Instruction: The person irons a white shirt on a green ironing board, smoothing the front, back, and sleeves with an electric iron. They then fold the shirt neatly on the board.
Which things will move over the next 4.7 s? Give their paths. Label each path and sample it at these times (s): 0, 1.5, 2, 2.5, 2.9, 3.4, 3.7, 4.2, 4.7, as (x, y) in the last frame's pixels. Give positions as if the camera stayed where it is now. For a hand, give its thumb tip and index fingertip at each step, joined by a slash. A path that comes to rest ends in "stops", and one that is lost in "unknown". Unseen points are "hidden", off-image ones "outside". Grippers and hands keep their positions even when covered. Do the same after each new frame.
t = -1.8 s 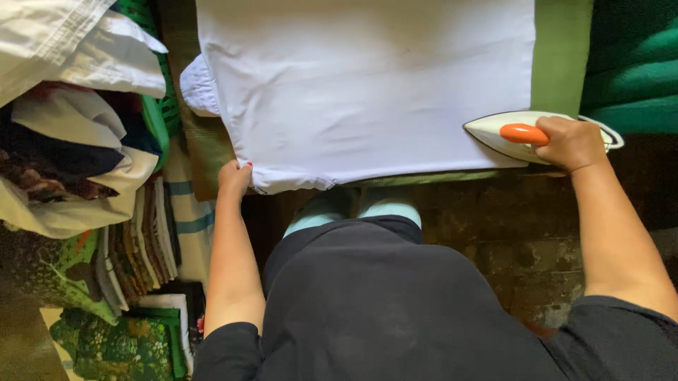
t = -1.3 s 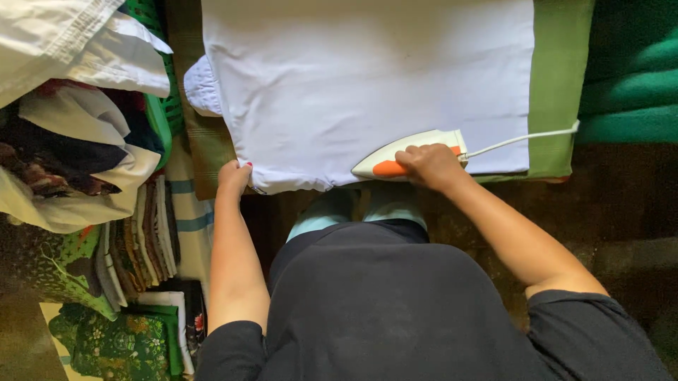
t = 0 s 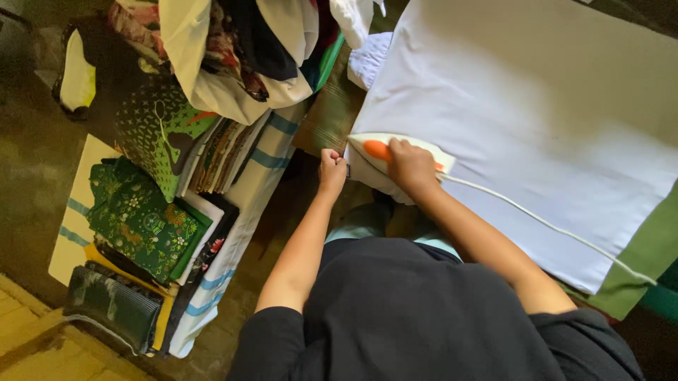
white electric iron with orange handle: (400, 155) (481, 179) (489, 161) (655, 224) (544, 176) (451, 118) (544, 152) outside (539, 95)
white shirt with badges: (514, 132) (512, 138) (508, 132) (515, 135) (512, 139) (517, 142) (512, 131) (540, 128) (540, 128)
left hand: (340, 159)/(336, 156) (350, 145)/(349, 146) (349, 146)/(347, 147) (360, 145)/(357, 146) (366, 123)/(362, 125) (365, 122)/(363, 123) (365, 119)/(360, 119) (423, 108)/(436, 86) (418, 85)/(427, 56)
right hand: (394, 159)/(397, 150) (470, 189)/(482, 179) (491, 164)/(487, 155) (665, 227)/outside (537, 192)/(551, 176) (448, 121)/(445, 112) (545, 157)/(547, 150) outside (533, 104)/(539, 90)

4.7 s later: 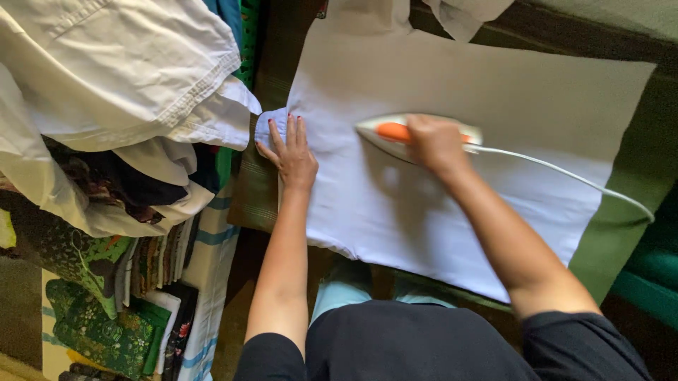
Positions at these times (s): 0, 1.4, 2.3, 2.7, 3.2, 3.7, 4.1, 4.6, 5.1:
white electric iron with orange handle: (418, 135) (467, 83) (663, 87) (562, 72) (336, 47) (336, 96) (351, 105) (316, 148) (291, 151)
white shirt with badges: (450, 169) (450, 169) (450, 169) (450, 169) (450, 169) (417, 127) (430, 123) (419, 133) (418, 134)
left hand: (305, 143)/(301, 118) (349, 148)/(334, 127) (349, 150)/(335, 127) (352, 149)/(336, 124) (340, 144)/(329, 123) (259, 130)/(258, 132) (254, 125)/(257, 127) (254, 131)/(262, 133) (249, 133)/(262, 134)
right hand: (417, 144)/(416, 133) (464, 100)/(467, 76) (662, 87)/outside (567, 85)/(570, 67) (341, 44)/(338, 34) (342, 99)/(341, 87) (347, 110)/(361, 96) (312, 141)/(328, 139) (285, 140)/(299, 140)

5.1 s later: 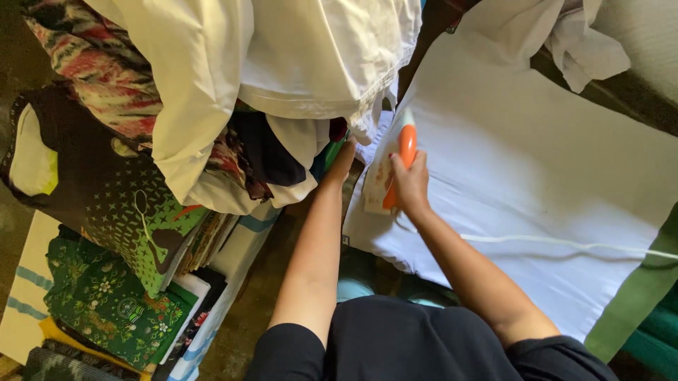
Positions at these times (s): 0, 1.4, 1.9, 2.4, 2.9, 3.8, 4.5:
white electric iron with orange handle: (395, 167) (444, 235) (401, 203) (399, 207) (431, 249) (552, 328) (453, 237)
white shirt with badges: (514, 185) (511, 174) (512, 171) (507, 172) (513, 211) (491, 192) (499, 189)
left hand: (349, 135)/(353, 138) (355, 216)/(344, 207) (358, 228)/(349, 223) (354, 231)/(345, 229) (337, 230)/(343, 223) (323, 209)/(318, 201) (332, 198)/(328, 198)
right hand: (396, 156)/(407, 158) (436, 244)/(447, 230) (391, 216)/(401, 197) (393, 219)/(400, 203) (421, 262)/(423, 241) (549, 334)/(564, 326) (445, 238)/(450, 232)

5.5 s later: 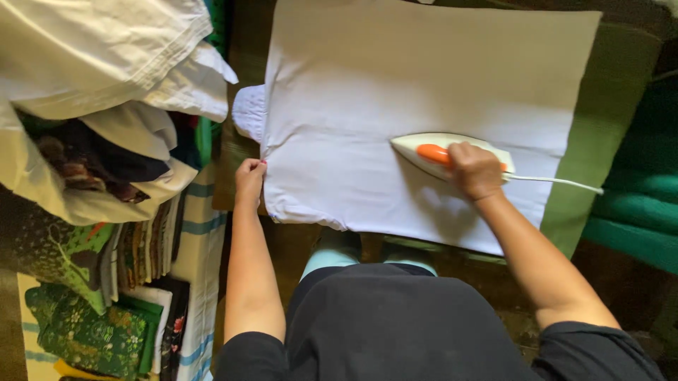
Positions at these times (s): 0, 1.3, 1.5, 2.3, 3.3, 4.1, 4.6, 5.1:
white electric iron with orange handle: (451, 158) (518, 137) (454, 128) (507, 115) (395, 73) (584, 89) (580, 91) (587, 90)
white shirt with badges: (418, 116) (421, 131) (422, 125) (415, 120) (402, 123) stops
left hand: (264, 164)/(264, 163) (269, 153)/(256, 149) (265, 142)/(260, 147) (277, 140)/(263, 147) (346, 94)/(327, 70) (349, 97)/(335, 70) (332, 143)/(323, 120) (297, 179)/(286, 160)
right hand: (449, 164)/(456, 157) (520, 137)/(530, 129) (453, 131)/(451, 117) (500, 110)/(504, 92) (399, 61)/(400, 40) (618, 61)/(631, 55) (618, 51)/(627, 44) (615, 83)/(629, 71)

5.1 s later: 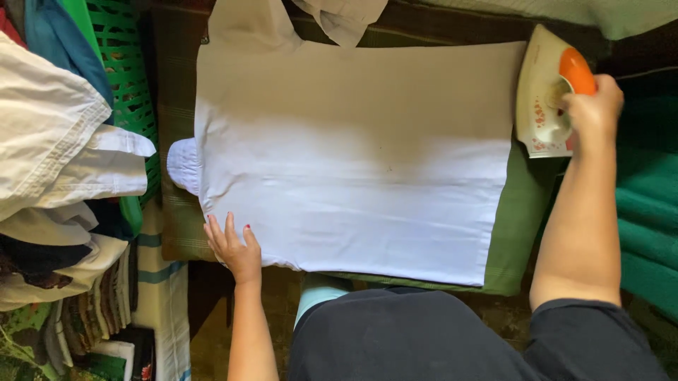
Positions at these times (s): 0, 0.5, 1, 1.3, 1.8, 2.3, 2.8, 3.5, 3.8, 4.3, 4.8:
white electric iron with orange handle: (553, 93) (612, 74) (610, 89) (578, 88) stops
white shirt with badges: (355, 159) (358, 159) (361, 156) (353, 148) (364, 144) (354, 148) (345, 158) (354, 129) (352, 126) (359, 119) (343, 115)
left hand: (248, 229)/(232, 214) (233, 256)/(206, 252) (242, 271)/(228, 257) (255, 277)/(251, 267) (263, 281)/(265, 280) (242, 325)/(246, 313) (152, 336)/(154, 327) (89, 182)/(93, 174) (118, 148)/(121, 142) (239, 122)/(244, 116) (210, 106)/(214, 96)
right hand: (569, 101)/(583, 87) (588, 112)/(642, 86) (574, 123)/(600, 116) (562, 177)/(582, 162) (475, 273)/(485, 274) (474, 270)/(483, 270) (488, 268)/(490, 265) (520, 158)/(513, 158) (501, 149)/(499, 148) (294, 177)/(314, 114) (219, 139)/(221, 119)

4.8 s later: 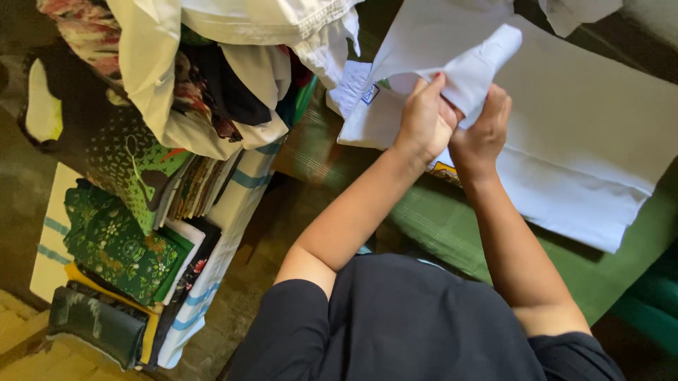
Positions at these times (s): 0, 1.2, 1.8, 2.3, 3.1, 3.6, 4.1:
white shirt with badges: (503, 132) (524, 138) (523, 156) (518, 160) (522, 159) (528, 162) (513, 152)
left hand: (437, 73)/(440, 66) (347, 150)/(341, 153) (463, 211)/(474, 187) (469, 225)/(485, 199) (468, 226)/(480, 202) (475, 225)/(486, 199) (433, 198)/(440, 173)
right hand: (451, 105)/(475, 90) (421, 200)/(439, 174) (528, 203)/(555, 192) (641, 236)/(649, 230) (612, 279)/(619, 275) (612, 275)/(630, 275) (594, 234)/(626, 223)

